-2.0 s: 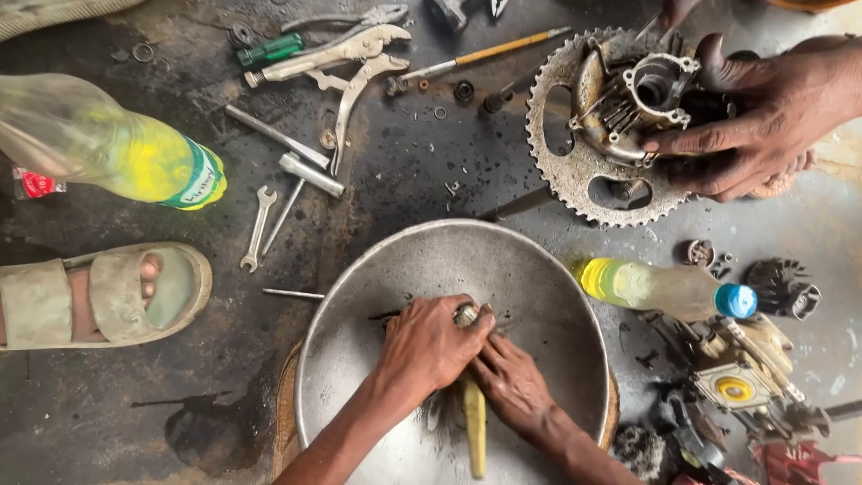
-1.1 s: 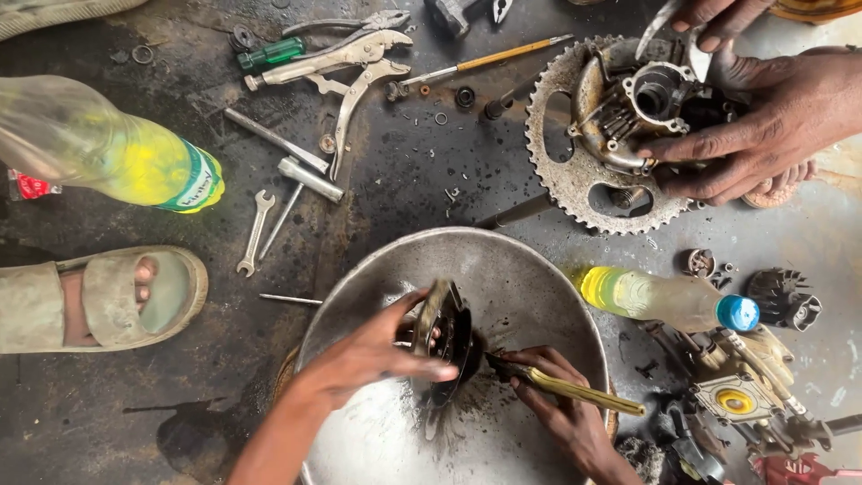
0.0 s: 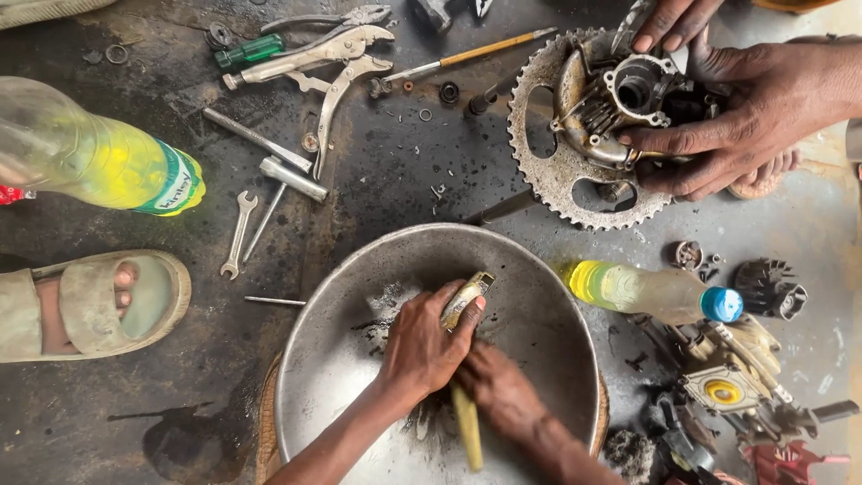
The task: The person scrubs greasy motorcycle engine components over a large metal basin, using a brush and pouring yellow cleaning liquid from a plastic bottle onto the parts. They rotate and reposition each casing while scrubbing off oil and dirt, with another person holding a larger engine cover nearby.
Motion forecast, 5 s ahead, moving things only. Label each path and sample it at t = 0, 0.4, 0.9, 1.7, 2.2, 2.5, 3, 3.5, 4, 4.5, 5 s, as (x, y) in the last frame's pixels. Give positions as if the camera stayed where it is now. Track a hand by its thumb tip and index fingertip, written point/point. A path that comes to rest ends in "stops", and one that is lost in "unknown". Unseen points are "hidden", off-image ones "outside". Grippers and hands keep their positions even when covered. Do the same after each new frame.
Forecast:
small greasy metal crankcase half: (455, 323) (445, 327) (441, 326) (427, 320) (427, 331) (420, 337) (442, 323) (440, 318) stops
paintbrush with yellow handle: (461, 397) (458, 392) (456, 392) (430, 377) (429, 372) (425, 395) (445, 388) (441, 387) (419, 388) (445, 382) (476, 349)
left hand: (478, 302)/(459, 286) (470, 303)/(457, 286) (468, 311)/(442, 291) (448, 303)/(427, 291) (447, 313)/(434, 309) (446, 323)/(433, 325) (469, 310)/(444, 298) (468, 306)/(446, 302) (461, 307)/(437, 305) (469, 306)/(436, 294) (462, 306)/(433, 294)
right hand: (467, 381)/(455, 356) (466, 377)/(453, 356) (457, 402)/(441, 361) (420, 381)/(402, 371) (421, 388)/(416, 369) (438, 376)/(426, 366) (446, 375)/(433, 363) (436, 386)/(419, 361) (435, 379)/(416, 354) (457, 376)/(443, 353) (458, 351)/(455, 326)

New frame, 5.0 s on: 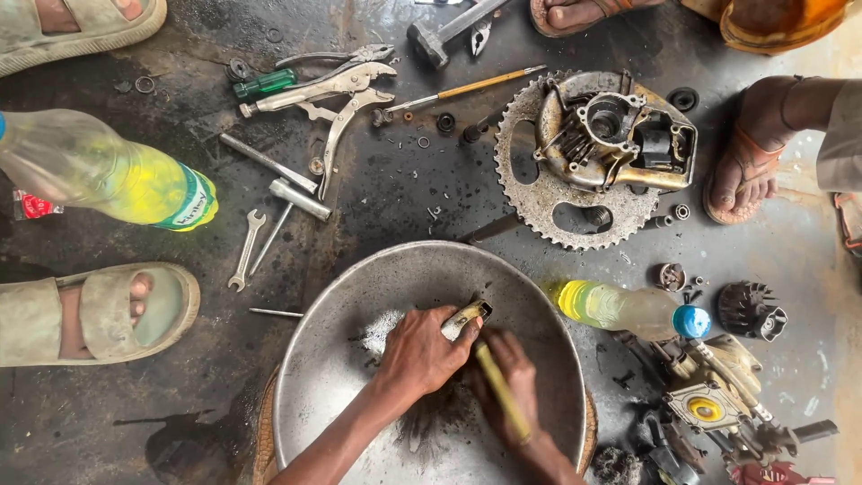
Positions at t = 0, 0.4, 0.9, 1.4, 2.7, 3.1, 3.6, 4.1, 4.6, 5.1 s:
small greasy metal crankcase half: (450, 337) (448, 337) (448, 338) (446, 335) (439, 331) (438, 326) (437, 323) (434, 324) (439, 326) (440, 330)
paintbrush with yellow handle: (490, 370) (511, 356) (520, 354) (484, 366) (441, 418) (439, 420) (434, 414) (437, 407) (437, 404) (430, 403)
left hand: (477, 326)/(446, 314) (481, 324)/(451, 312) (471, 328)/(443, 315) (473, 326)/(444, 311) (465, 320)/(433, 312) (465, 313)/(433, 303) (456, 310)/(439, 321) (451, 311)/(428, 314) (461, 313)/(442, 327) (463, 314)/(436, 309)
right hand: (471, 372)/(469, 346) (489, 348)/(495, 359) (489, 345)/(489, 339) (484, 353)/(488, 319) (443, 405)/(425, 383) (432, 410)/(419, 381) (426, 403)/(410, 379) (424, 404)/(422, 382) (442, 400)/(428, 380) (442, 396)/(423, 372)

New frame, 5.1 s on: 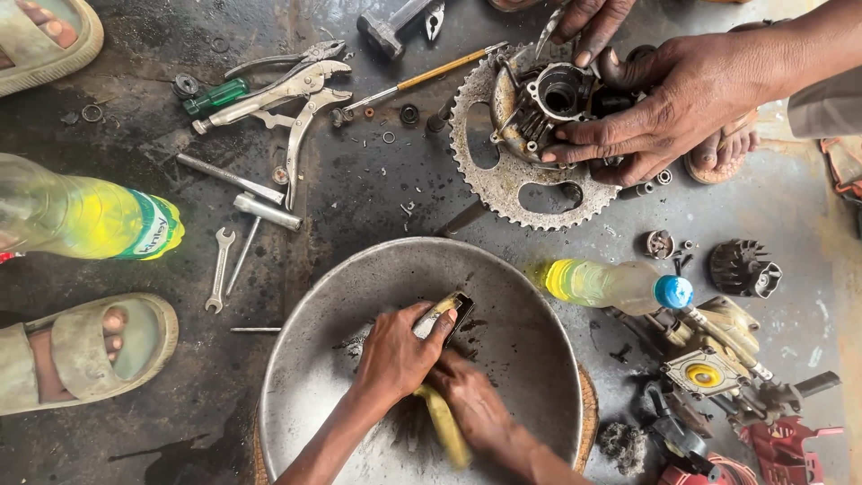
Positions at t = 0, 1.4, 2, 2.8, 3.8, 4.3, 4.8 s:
small greasy metal crankcase half: (434, 330) (437, 328) (434, 342) (439, 349) (437, 349) (441, 346) (451, 350)
paintbrush with yellow handle: (434, 401) (432, 418) (471, 383) (433, 431) (480, 383) (464, 387) (440, 421)
left hand: (453, 313)/(429, 310) (451, 316)/(427, 301) (432, 319)/(422, 313) (429, 336)/(441, 332) (431, 343)/(441, 323) (433, 333)/(438, 328) (449, 349)/(446, 322)
right hand: (445, 394)/(424, 372) (426, 404)/(419, 375) (457, 371)/(450, 340) (425, 433)/(411, 422) (450, 371)/(448, 349) (461, 390)/(452, 366) (425, 429)/(416, 410)

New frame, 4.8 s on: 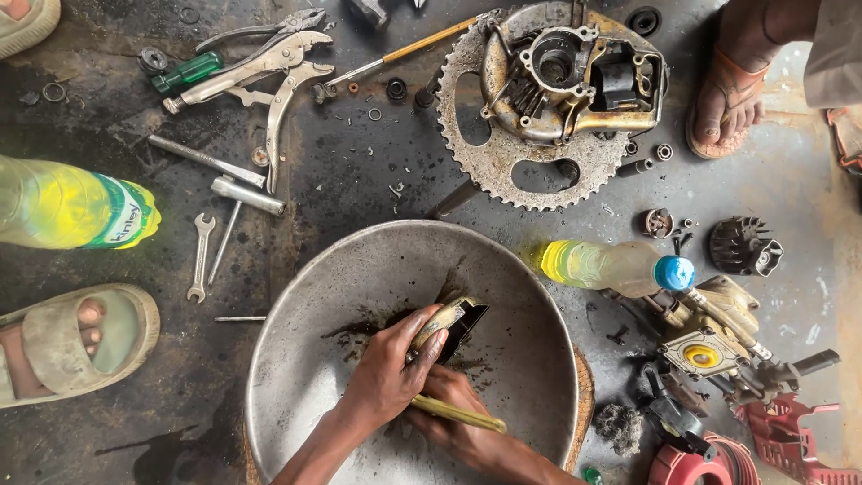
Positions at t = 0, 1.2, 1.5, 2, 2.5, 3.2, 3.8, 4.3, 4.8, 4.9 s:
small greasy metal crankcase half: (440, 337) (451, 341) (455, 343) (452, 337) (455, 331) (459, 335) (460, 344) stops
paintbrush with yellow handle: (431, 406) (455, 397) (453, 407) (447, 416) (462, 421) (454, 426) (488, 392) (507, 368) (503, 376) (502, 367)
left hand: (438, 336)/(435, 309) (463, 340)/(455, 312) (468, 343)/(460, 313) (469, 339)/(458, 311) (476, 325)/(464, 300) (482, 325)/(458, 321) (485, 346)/(465, 344) (486, 343)/(463, 344) (482, 350)/(461, 338) (481, 348)/(463, 336)
right hand: (416, 414)/(407, 396) (456, 394)/(446, 393) (447, 423)/(437, 405) (442, 412)/(453, 409) (467, 403)/(456, 387) (454, 395)/(444, 386) (479, 409)/(477, 415) (483, 401)/(478, 391) (474, 392)/(472, 380) (480, 395)/(478, 383)

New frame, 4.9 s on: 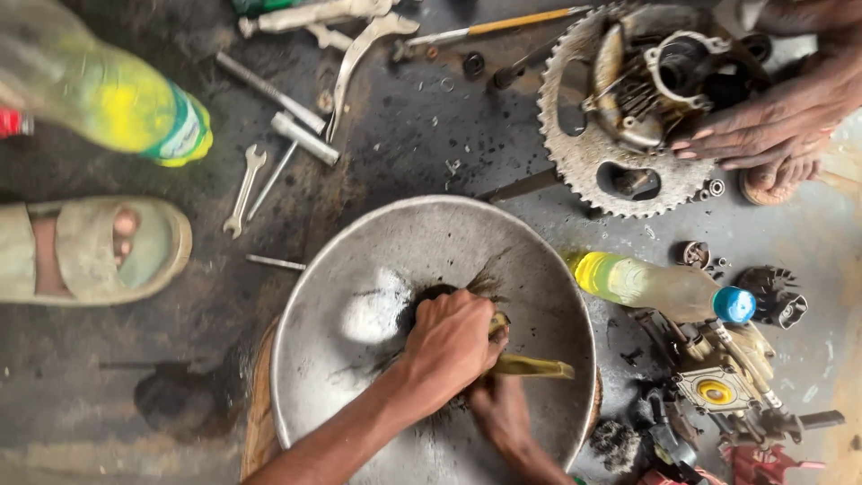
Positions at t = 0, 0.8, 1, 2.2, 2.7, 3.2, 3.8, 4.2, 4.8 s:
small greasy metal crankcase half: (478, 331) (476, 331) (475, 329) (439, 295) (440, 350) (443, 348) (441, 348) (441, 336) (442, 340)
paintbrush with yellow handle: (504, 365) (478, 374) (482, 368) (426, 391) (563, 402) (467, 399) (491, 387) (472, 416) (496, 304)
left hand: (498, 342)/(480, 326) (497, 343)/(478, 329) (494, 338)/(473, 326) (444, 322)/(452, 263) (412, 387)/(481, 341) (431, 417)/(432, 297) (426, 411)/(422, 301) (412, 385)/(420, 294) (442, 404)/(426, 289)
right hand: (477, 388)/(477, 376) (461, 406)/(463, 376) (460, 388)/(459, 369) (436, 367)/(433, 336) (534, 400)/(530, 376) (491, 386)/(468, 348) (473, 399)/(465, 369) (465, 413)/(456, 384) (473, 317)/(485, 295)

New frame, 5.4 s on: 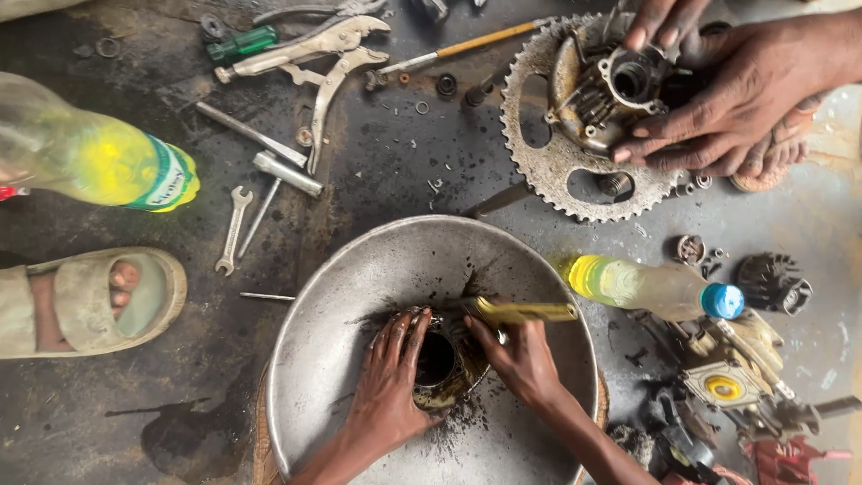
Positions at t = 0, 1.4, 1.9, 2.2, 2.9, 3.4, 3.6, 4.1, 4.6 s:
small greasy metal crankcase half: (444, 354) (448, 358) (449, 357) (451, 351) (462, 329) (470, 344) (459, 357) (464, 334) (464, 325)
paintbrush with yellow handle: (498, 311) (504, 433) (502, 435) (443, 457) (470, 427) (461, 439) (499, 388) (499, 403) (514, 418)
left hand: (446, 419)/(421, 308) (413, 407)/(422, 316) (416, 410)/(410, 308) (396, 394)/(414, 310) (413, 357)/(416, 331) (399, 348)/(432, 338) (397, 357)/(416, 327) (386, 400)/(423, 318) (401, 402)/(435, 335)
right hand: (477, 330)/(482, 316) (511, 408)/(477, 389) (508, 410)/(476, 386) (457, 463)/(420, 414) (460, 427)/(441, 392) (471, 410)/(446, 383) (465, 389)/(445, 360) (469, 403)/(465, 394) (475, 408)/(476, 402)

